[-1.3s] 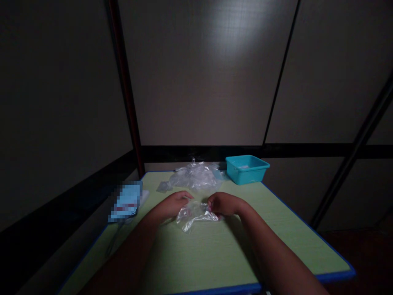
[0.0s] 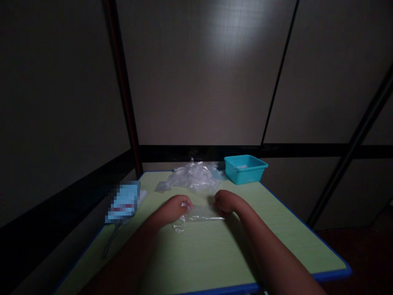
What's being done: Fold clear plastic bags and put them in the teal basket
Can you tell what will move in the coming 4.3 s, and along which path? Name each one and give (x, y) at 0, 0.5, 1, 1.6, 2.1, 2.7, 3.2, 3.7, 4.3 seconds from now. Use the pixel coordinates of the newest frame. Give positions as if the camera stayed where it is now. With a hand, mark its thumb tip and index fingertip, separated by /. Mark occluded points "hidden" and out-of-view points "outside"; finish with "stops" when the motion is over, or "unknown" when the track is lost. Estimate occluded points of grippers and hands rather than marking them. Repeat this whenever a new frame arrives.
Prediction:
left hand: (188, 209)/(192, 209) (187, 207)/(190, 209) (188, 207)/(190, 209) (189, 205)/(190, 208) (188, 195)/(186, 203) (185, 229)/(192, 210) (179, 223)/(177, 217) (203, 211)/(196, 213) (204, 216)/(202, 212)
right hand: (217, 208)/(219, 213) (218, 208)/(219, 208) (223, 197)/(222, 195) (201, 193)/(199, 203) (209, 192)/(208, 200) stops

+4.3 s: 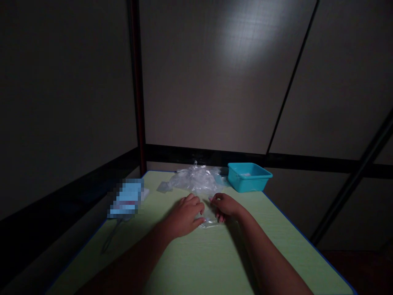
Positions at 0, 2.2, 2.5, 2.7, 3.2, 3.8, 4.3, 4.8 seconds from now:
clear plastic bag: (206, 217) hidden (189, 219) (187, 218) (191, 219) (189, 216) (195, 218) (194, 214)
left hand: (205, 221)/(202, 216) (257, 239)/(238, 205) (245, 241)/(235, 210) (233, 239)/(227, 213) (182, 245)/(179, 221) (226, 232)/(214, 213) (192, 224)/(180, 208) (216, 234)/(213, 211)

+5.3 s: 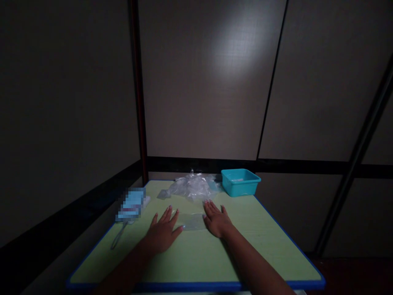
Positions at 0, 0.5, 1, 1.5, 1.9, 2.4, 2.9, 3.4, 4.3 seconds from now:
clear plastic bag: (192, 221) (183, 218) (191, 221) (204, 221) (203, 222) (203, 221) (204, 221) (204, 219) (195, 212)
left hand: (182, 227)/(179, 211) (218, 235)/(207, 211) (183, 224)/(177, 210) (197, 213)/(198, 200) (194, 218)/(196, 215) (192, 222)/(196, 217) (194, 226)/(194, 215) (197, 228)/(195, 215) (199, 229)/(199, 216)
right hand: (205, 214)/(205, 202) (207, 215)/(205, 203) (205, 214)/(204, 202) (223, 203)/(220, 202) (216, 214)/(223, 211) (219, 214)/(221, 214) (218, 215)/(222, 216) (217, 208)/(218, 212) (205, 191)/(198, 202)

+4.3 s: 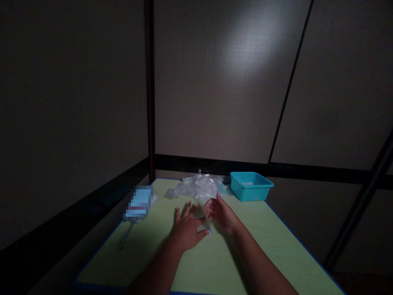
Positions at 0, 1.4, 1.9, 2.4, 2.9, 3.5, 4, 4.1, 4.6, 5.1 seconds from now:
clear plastic bag: (204, 216) (197, 217) (197, 218) (195, 221) (193, 221) (191, 221) stops
left hand: (208, 234)/(207, 220) (204, 230)/(205, 211) (201, 224)/(207, 214) (190, 202)/(187, 221) (189, 209)/(184, 216) (186, 207)/(182, 214) (180, 202)/(179, 208) (179, 203)/(179, 203) (203, 256)/(206, 235) (205, 265)/(206, 239)
right hand: (215, 194)/(208, 206) (205, 210)/(204, 206) (204, 219)/(198, 210) (207, 223)/(198, 210) (204, 222)/(200, 212) (202, 223)/(204, 219) stops

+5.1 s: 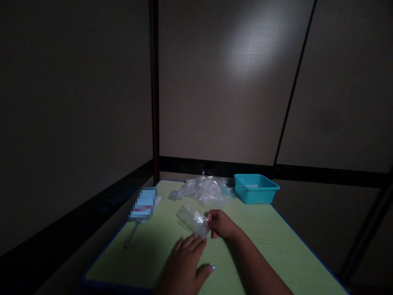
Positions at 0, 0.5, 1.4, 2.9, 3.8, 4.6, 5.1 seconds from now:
left hand: (209, 269)/(210, 242) (210, 270)/(211, 242) (211, 269)/(210, 240) (209, 262)/(207, 231) (201, 233)/(203, 221) (193, 227)/(195, 215) (195, 224)/(197, 216)
right hand: (205, 224)/(209, 222) (205, 222)/(208, 221) (207, 222)/(207, 223) (201, 222)/(199, 209) (197, 233)/(200, 209) (208, 229)/(204, 227) (209, 228)/(209, 223)

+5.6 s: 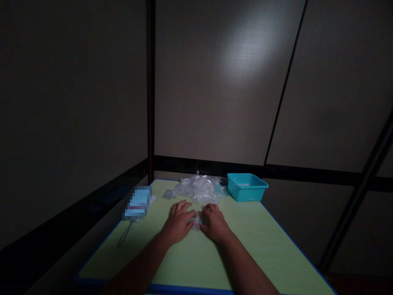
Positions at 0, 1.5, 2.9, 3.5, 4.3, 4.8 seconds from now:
clear plastic bag: (196, 220) (191, 218) (193, 220) (190, 218) (193, 210) (193, 222)
left hand: (192, 222)/(195, 218) (185, 221)/(189, 208) (186, 223)/(191, 213) (188, 228)/(190, 211) (182, 205)/(185, 209) (181, 211)/(181, 211)
right hand: (200, 228)/(201, 216) (196, 226)/(196, 208) (205, 222)/(202, 220) (198, 228)/(190, 222) (208, 204)/(206, 203) (206, 220)/(205, 220)

